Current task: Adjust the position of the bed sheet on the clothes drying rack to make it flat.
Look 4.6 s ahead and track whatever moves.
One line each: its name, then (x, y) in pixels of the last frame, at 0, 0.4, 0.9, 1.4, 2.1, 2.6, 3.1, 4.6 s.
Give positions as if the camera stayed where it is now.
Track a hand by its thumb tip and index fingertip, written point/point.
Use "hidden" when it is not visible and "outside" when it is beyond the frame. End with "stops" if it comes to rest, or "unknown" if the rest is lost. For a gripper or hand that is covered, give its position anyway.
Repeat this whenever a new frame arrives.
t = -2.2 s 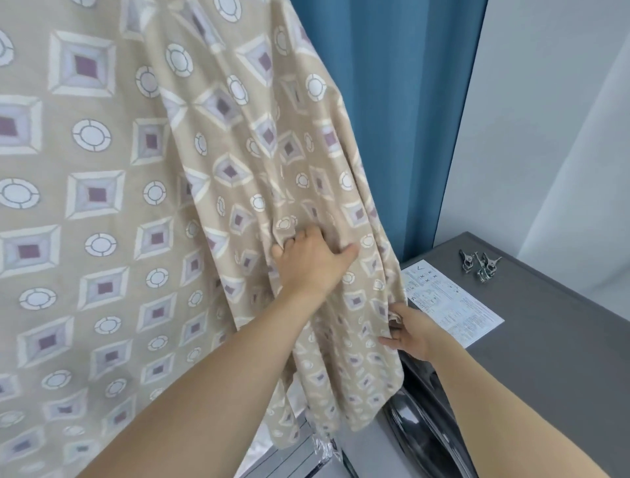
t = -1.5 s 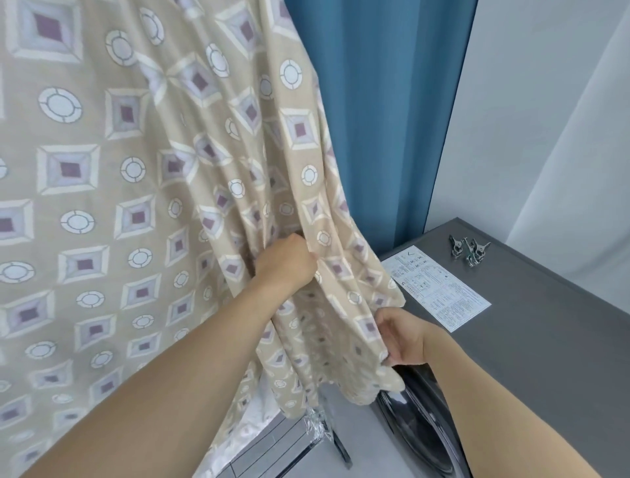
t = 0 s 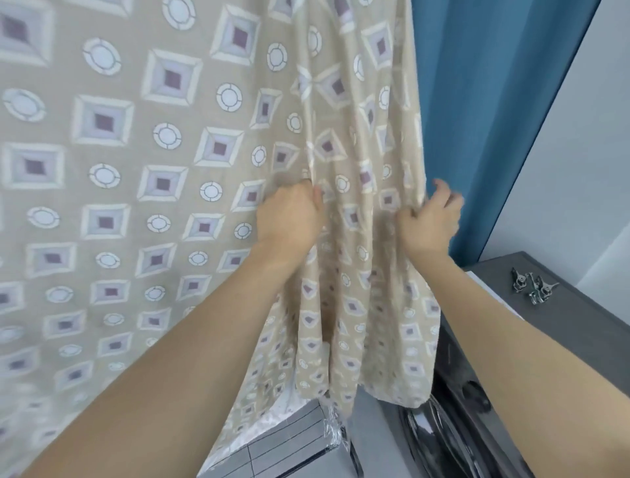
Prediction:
beige patterned bed sheet: (177, 187) (153, 217) (155, 224) (148, 248) (157, 209) (162, 242) (178, 240) (276, 122)
left hand: (314, 182)/(301, 193) (315, 244)/(302, 254) (320, 257)/(294, 244) (249, 171)/(180, 154) (317, 198)/(278, 187) (285, 250)/(278, 267) (308, 295)/(294, 301) outside
right hand: (410, 210)/(427, 191) (332, 198)/(374, 175) (364, 207)/(374, 235) (374, 282)/(383, 296) (353, 225)/(356, 201) (357, 233)/(359, 247) (362, 265)/(369, 262) outside

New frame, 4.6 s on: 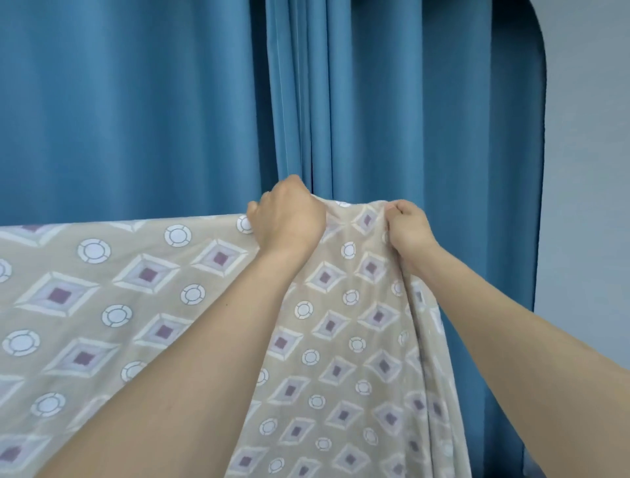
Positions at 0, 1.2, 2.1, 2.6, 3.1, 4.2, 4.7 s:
beige patterned bed sheet: (295, 355) (114, 382) (45, 416) outside outside outside outside
left hand: (289, 198)/(301, 198) (84, 207)/(90, 219) (48, 194)/(25, 241) outside outside outside outside
right hand: (390, 210)/(379, 219) (220, 207)/(244, 229) (163, 201)/(196, 240) (115, 197)/(144, 238) outside outside outside

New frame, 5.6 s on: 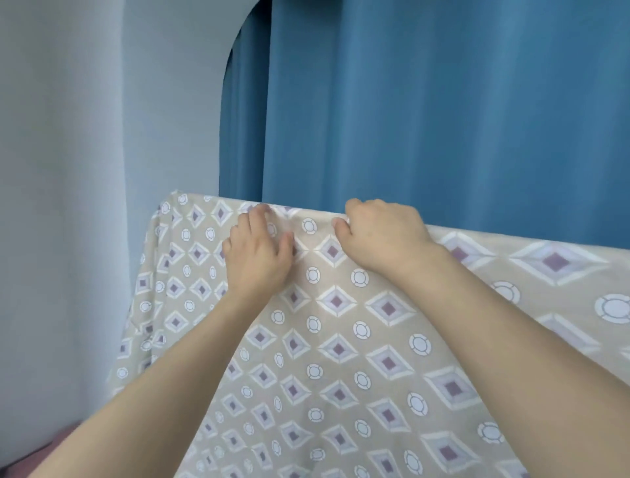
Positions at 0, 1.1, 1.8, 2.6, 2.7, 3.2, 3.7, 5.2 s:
beige patterned bed sheet: (359, 360) (215, 296) (179, 309) (157, 342) (155, 345) (165, 319) (122, 292) (135, 308)
left hand: (284, 231)/(267, 212) (143, 234)/(135, 243) (132, 323)/(135, 323) (132, 306)/(139, 308) (133, 307)/(138, 309) (145, 338)/(153, 334) (137, 280)/(128, 280) (155, 328)/(158, 326)
right hand: (341, 210)/(359, 220) (167, 198)/(174, 188) (143, 249)/(140, 253) (156, 285)/(158, 288) (155, 287)/(161, 284) (135, 324)/(139, 314) (121, 333)/(143, 330) (145, 327)/(135, 329)

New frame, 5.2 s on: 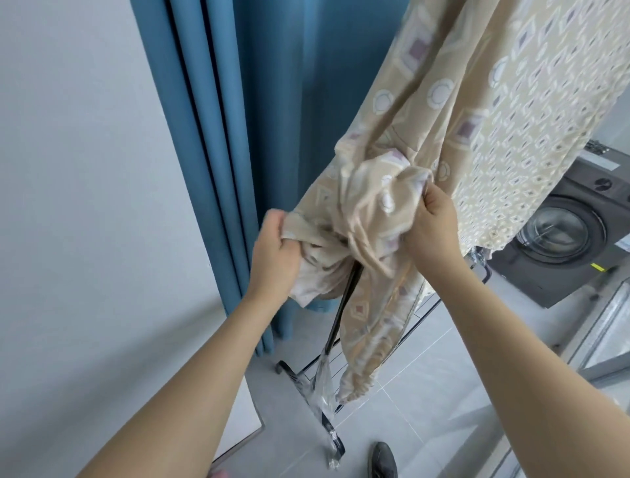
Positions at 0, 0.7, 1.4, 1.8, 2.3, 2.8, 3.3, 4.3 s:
beige patterned bed sheet: (482, 138) (429, 163) (393, 190) (423, 178) (460, 173) (477, 166) (508, 123) (546, 99)
left hand: (291, 233)/(298, 223) (271, 321)/(271, 307) (254, 404)/(243, 393) (332, 302)/(299, 270) (345, 287)/(335, 291) (306, 318)/(308, 313) (343, 218)/(331, 203) outside
right hand: (406, 190)/(400, 207) (378, 194)/(370, 196) (305, 240)/(321, 261) (369, 299)/(382, 304) (425, 271)/(420, 279) (416, 274)/(409, 283) (393, 269)/(384, 260) outside

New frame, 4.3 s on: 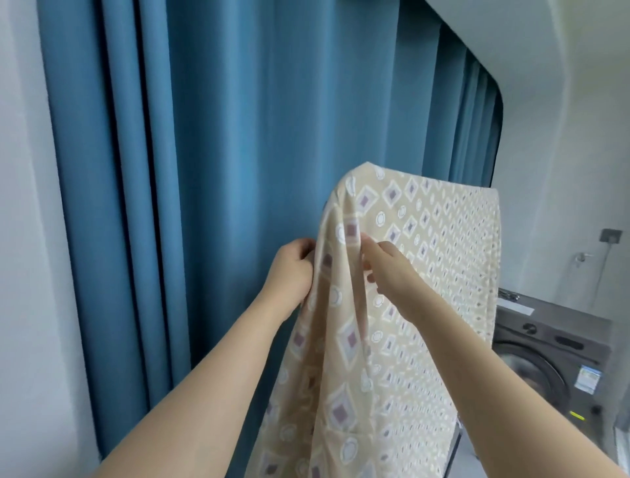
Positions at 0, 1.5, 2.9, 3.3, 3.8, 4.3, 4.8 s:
beige patterned bed sheet: (394, 335) (358, 336) (419, 260) (399, 256) (375, 302) (359, 334) (349, 333)
left hand: (319, 247)/(330, 254) (276, 240)/(254, 264) (359, 140)/(355, 150) (360, 147)/(339, 175) (286, 359)/(261, 357) (177, 338)/(166, 352) (193, 358)/(191, 360)
right hand: (362, 232)/(357, 261) (331, 167)/(331, 175) (399, 147)/(402, 164) (363, 166)/(368, 182) (278, 230)/(308, 240) (283, 264)/(278, 251) (279, 244)/(297, 248)

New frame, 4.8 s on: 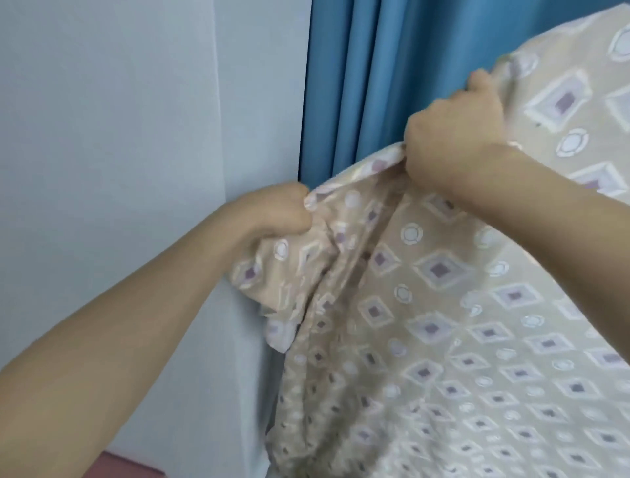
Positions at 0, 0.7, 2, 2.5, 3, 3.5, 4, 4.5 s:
beige patterned bed sheet: (468, 296) (456, 296) (495, 328) (612, 274) outside outside outside outside
left hand: (302, 220)/(301, 221) (319, 277)/(308, 282) (297, 205)/(298, 206) (535, 61)/(521, 70) outside outside outside outside
right hand: (420, 146)/(436, 154) (385, 182)/(394, 189) (399, 172)/(421, 156) (612, 17)/outside outside outside outside outside

